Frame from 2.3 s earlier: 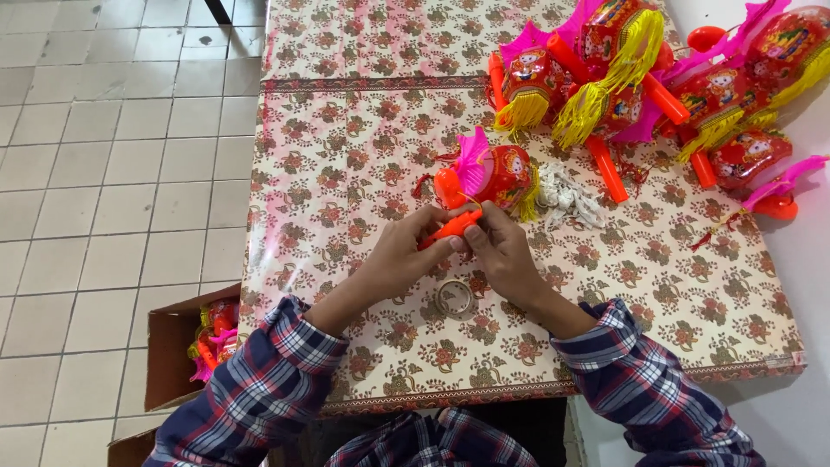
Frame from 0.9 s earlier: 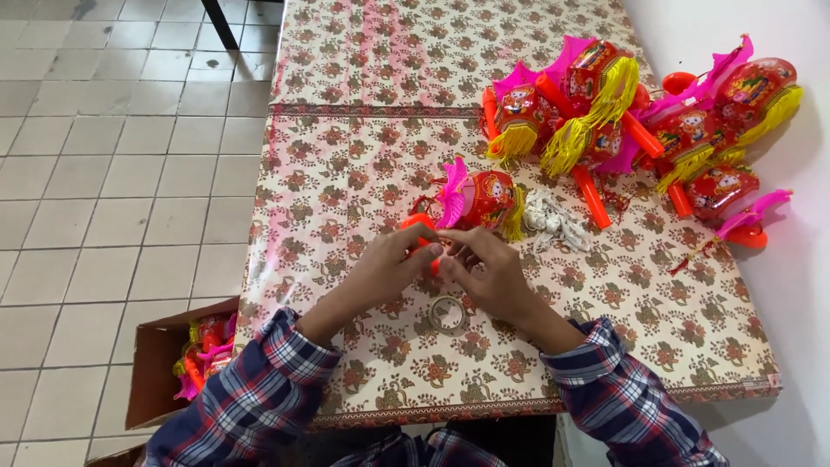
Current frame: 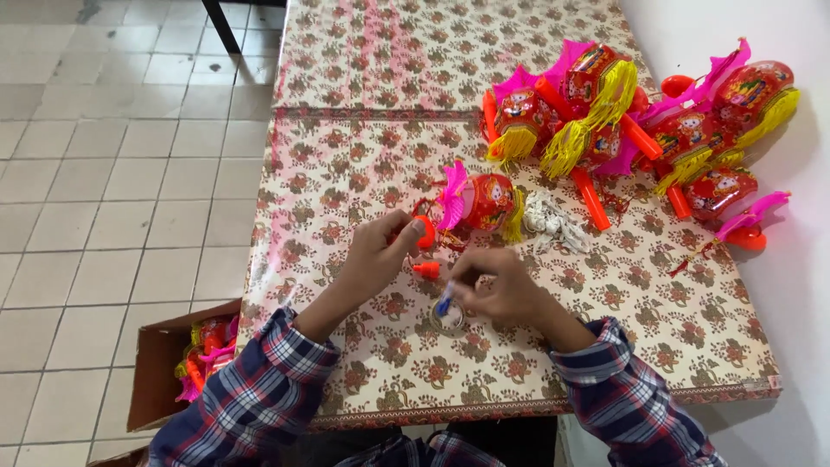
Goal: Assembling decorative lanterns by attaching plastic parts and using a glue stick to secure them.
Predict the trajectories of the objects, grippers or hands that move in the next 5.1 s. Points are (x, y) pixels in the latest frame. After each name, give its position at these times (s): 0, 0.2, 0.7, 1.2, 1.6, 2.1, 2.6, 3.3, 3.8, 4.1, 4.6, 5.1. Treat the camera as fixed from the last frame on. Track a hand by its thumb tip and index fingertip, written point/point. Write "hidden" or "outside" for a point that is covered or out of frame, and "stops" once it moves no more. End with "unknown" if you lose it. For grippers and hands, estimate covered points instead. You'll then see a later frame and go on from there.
red lantern with pink roof: (486, 202) (486, 202) (486, 202) (486, 202) (486, 202) (486, 202) (486, 202) (486, 202) (489, 202) (501, 193) (508, 200) (509, 199)
orange tube handle: (399, 236) (401, 237) (429, 256) (396, 233) (404, 233) (410, 237) (409, 238) (393, 238) (398, 246) (425, 244) (437, 243) (428, 252)
small orange handle cap: (427, 270) (427, 270) (427, 270) (427, 270) (427, 270) (427, 270) (427, 270) (427, 270) (430, 243) (443, 223) (452, 222) (454, 223)
blue and white battery: (445, 301) (440, 311) (438, 317) stops
blue and white battery: hidden hidden hidden hidden (456, 285) (446, 316) stops
left hand: (421, 225)/(421, 240) (422, 229)/(419, 244) (440, 272)/(440, 250) (423, 259)/(438, 255) (410, 230)/(413, 235) (430, 238)/(422, 235) (429, 236)/(424, 224) (402, 240)/(384, 260) (411, 259)/(404, 251) (422, 259)/(420, 259) (429, 247)/(437, 269) (426, 242)/(439, 265)
right hand: (451, 290)/(448, 286) (439, 300)/(443, 293) (452, 256)/(446, 235) (450, 257)/(439, 243) (461, 261)/(458, 273) (438, 292)/(442, 299) (434, 303)/(433, 299) (435, 267)/(431, 254) (429, 259)/(429, 244) (447, 233)/(445, 219) (453, 232)/(444, 215) (456, 234)/(449, 214)

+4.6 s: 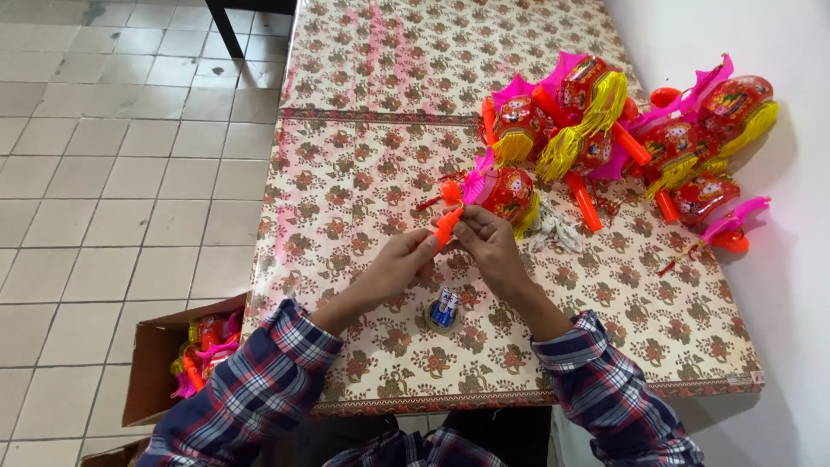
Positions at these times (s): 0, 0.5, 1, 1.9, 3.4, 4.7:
left hand: (432, 239)/(438, 262) (429, 234)/(441, 256) (438, 245)/(444, 236) (441, 254)/(439, 252) (449, 260)/(439, 246) (438, 251)/(427, 236)
right hand: (455, 225)/(446, 210) (458, 227)/(450, 209) (456, 225)/(451, 210) (461, 225)/(457, 213) (451, 228)/(448, 225) (453, 232)/(447, 234)

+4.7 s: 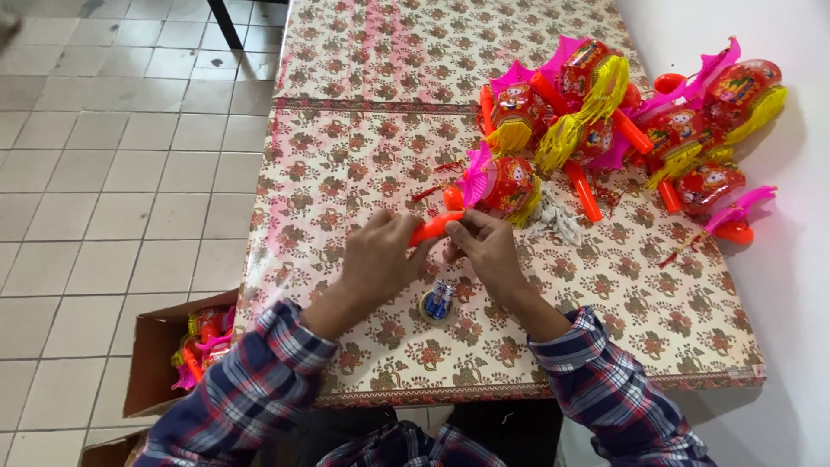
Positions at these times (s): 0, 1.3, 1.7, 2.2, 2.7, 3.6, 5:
red lantern with pink roof: (507, 185) (416, 196) (436, 220) (437, 228) (438, 226) (445, 223) (437, 210)
orange tube handle: (428, 231) (364, 196) (390, 210) (394, 210) (395, 209) (397, 212) (389, 213)
small orange handle cap: (453, 218) (338, 164) (374, 180) (379, 183) (380, 182) (378, 185) (369, 177)
crumpled white cloth: (555, 215) hidden (486, 209) (466, 208) (476, 205) (489, 197) (469, 226)
left hand: (433, 243)/(422, 228) (397, 195)/(377, 180) (440, 224)/(412, 199) (446, 231)/(416, 200) (445, 230)/(414, 202) (449, 226)/(424, 196) (418, 212)/(409, 191)
right hand: (447, 223)/(442, 225) (512, 197)/(525, 175) (481, 197)/(475, 192) (453, 211)/(462, 199) (468, 208)/(472, 191) (475, 216)/(467, 195) (473, 221)/(459, 194)

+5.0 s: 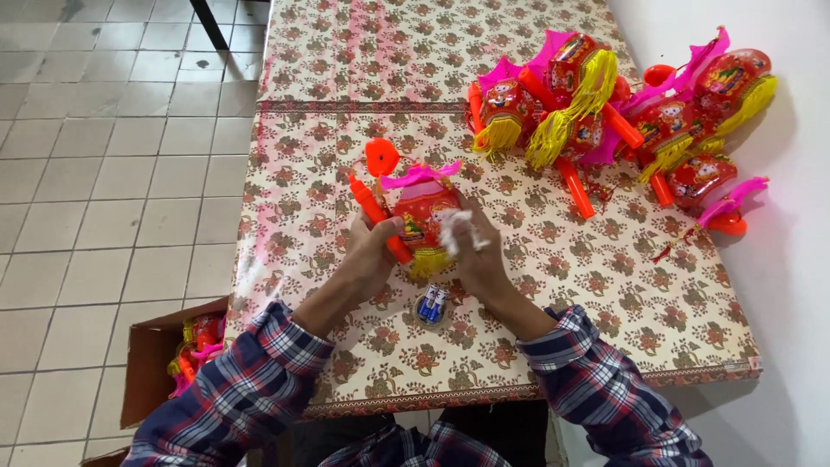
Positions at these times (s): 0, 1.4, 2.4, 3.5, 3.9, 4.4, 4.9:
red lantern with pink roof: (425, 215) (437, 220) (423, 222) (433, 224) (423, 222) (435, 238) (435, 232)
small orange handle cap: (355, 184) (354, 181) (357, 185) (359, 183) (348, 181) (372, 180) (368, 185)
crumpled white cloth: (458, 231) (484, 221) (470, 235) (472, 233) (460, 233) (477, 219) (480, 218)
left hand: (407, 219)/(397, 196) (421, 230)/(396, 192) (391, 211)/(404, 197) (419, 245)/(393, 210) (416, 236)/(383, 207) (427, 260)/(401, 211) (428, 243)/(407, 209)
right hand: (462, 226)/(447, 197) (490, 214)/(458, 211) (456, 259)/(471, 222) (460, 218)/(452, 204) (453, 218)/(442, 204) (471, 200)/(451, 212) (485, 213)/(486, 233)

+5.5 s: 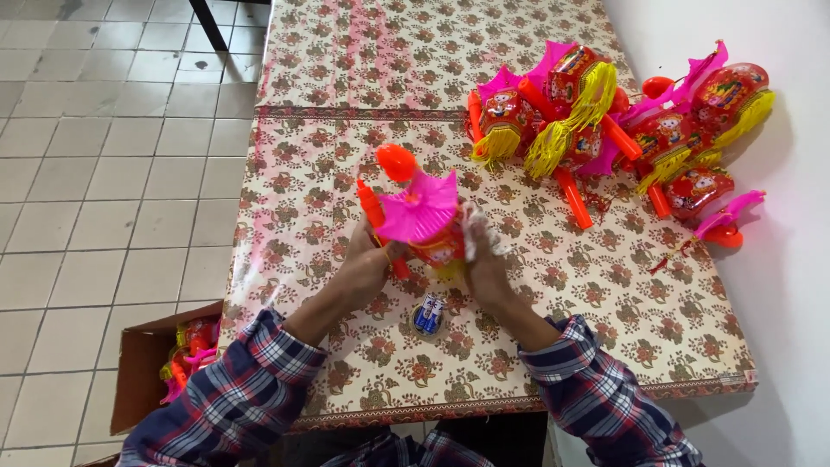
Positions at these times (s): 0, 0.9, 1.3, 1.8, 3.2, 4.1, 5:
red lantern with pink roof: (432, 232) (438, 257) (451, 261) (434, 234) (412, 230) (420, 228) (425, 236)
orange tube handle: (376, 218) (389, 230) (396, 228) (375, 217) (363, 219) (375, 220) (388, 225)
small orange handle cap: (363, 189) (384, 200) (394, 201) (361, 188) (354, 196) (370, 195) (390, 199)
crumpled white cloth: (476, 233) (473, 214) (510, 249) (498, 216) (443, 230) (483, 208) (479, 202)
left hand: (414, 237)/(406, 214) (427, 267)/(423, 235) (442, 254)/(420, 225) (415, 240)/(396, 216) (405, 223)/(385, 230) (420, 236)/(393, 234) (428, 260)/(406, 244)
right hand: (464, 227)/(459, 220) (495, 212)/(480, 206) (495, 205)/(481, 207) (487, 209)/(471, 229) (447, 241)/(439, 224) (468, 226)/(475, 215) (479, 208)/(482, 204)

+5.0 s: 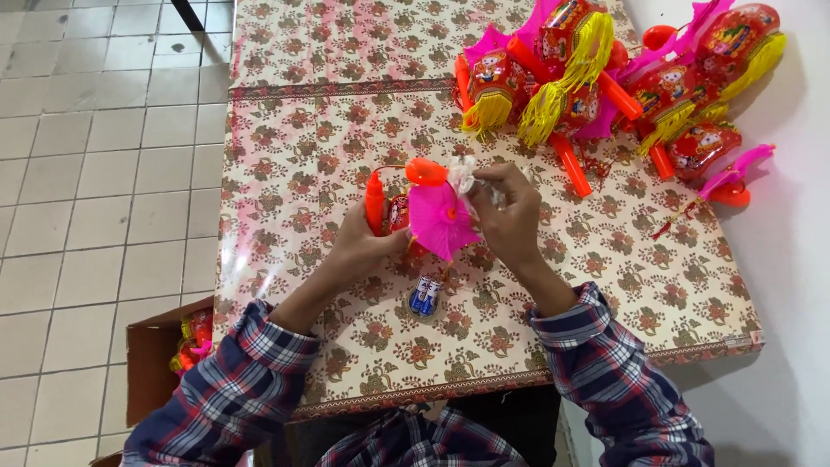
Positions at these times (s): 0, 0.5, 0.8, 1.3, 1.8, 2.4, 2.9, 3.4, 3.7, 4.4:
red lantern with pink roof: (415, 218) (405, 211) (397, 207) (408, 213) (410, 202) (427, 222) (425, 223) (410, 206) (401, 199) (435, 195)
orange tube handle: (375, 209) (367, 206) (361, 204) (385, 223) (379, 217) (400, 237) (398, 237) (356, 200) (355, 204) (345, 187)
small orange handle cap: (375, 182) (365, 183) (360, 182) (391, 210) (386, 205) (409, 236) (409, 234) (348, 170) (342, 167) (351, 157)
crumpled white cloth: (469, 178) (467, 192) (444, 231) (448, 223) (441, 220) (478, 197) (470, 207) (487, 190) (480, 199) hidden
left hand: (419, 243)/(396, 228) (420, 237)/(395, 214) (412, 227)/(381, 216) (426, 236)/(391, 210) (424, 226)/(388, 203) (412, 245)/(412, 204) (407, 248)/(404, 222) (380, 198)/(380, 192) (363, 192)/(377, 183) (378, 192)/(355, 186)
right hand: (469, 184)/(473, 180) (466, 200)/(471, 196) (432, 247)/(434, 241) (437, 228)/(444, 222) (440, 226)/(439, 223) (457, 217)/(462, 203) (449, 216)/(462, 198) (475, 173)/(495, 150) (493, 173)/(519, 152) (443, 203)/(457, 173)

